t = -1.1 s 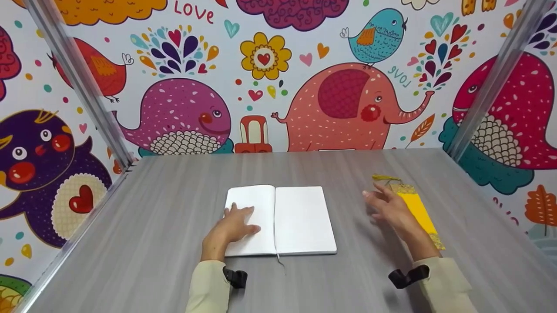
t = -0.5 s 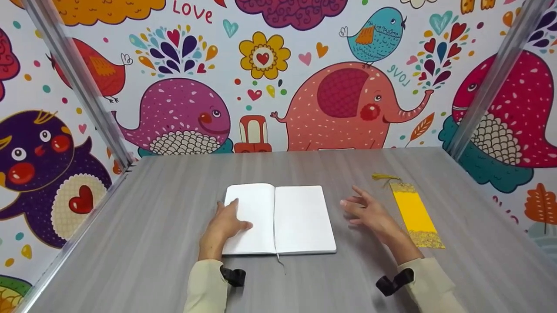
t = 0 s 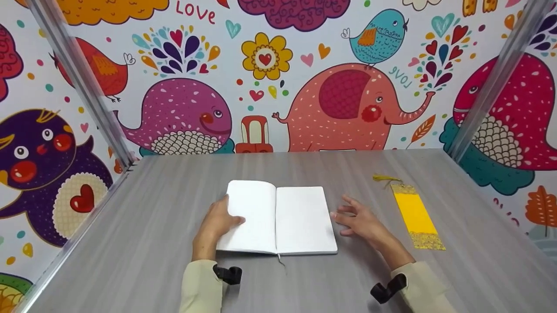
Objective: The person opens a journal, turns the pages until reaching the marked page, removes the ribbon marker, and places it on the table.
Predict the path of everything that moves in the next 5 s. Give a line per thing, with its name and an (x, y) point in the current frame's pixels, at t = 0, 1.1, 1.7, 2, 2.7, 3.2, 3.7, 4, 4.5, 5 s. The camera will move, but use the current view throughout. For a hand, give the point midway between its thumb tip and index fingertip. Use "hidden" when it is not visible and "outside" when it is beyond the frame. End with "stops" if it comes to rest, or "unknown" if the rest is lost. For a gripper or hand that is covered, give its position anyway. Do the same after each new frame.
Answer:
green journal: (278, 219) (279, 217) (281, 216) (284, 215) (297, 216) (303, 216) (305, 214) (304, 215) (304, 218) (305, 219)
left hand: (233, 210) (228, 211) (233, 202) (242, 195) (263, 183) (273, 184) (294, 201) (302, 214) (306, 232) (306, 238)
right hand: (336, 209) (326, 229) (327, 230) (327, 230) (326, 225) (336, 211) (336, 211) (336, 211) (329, 220) (325, 230)

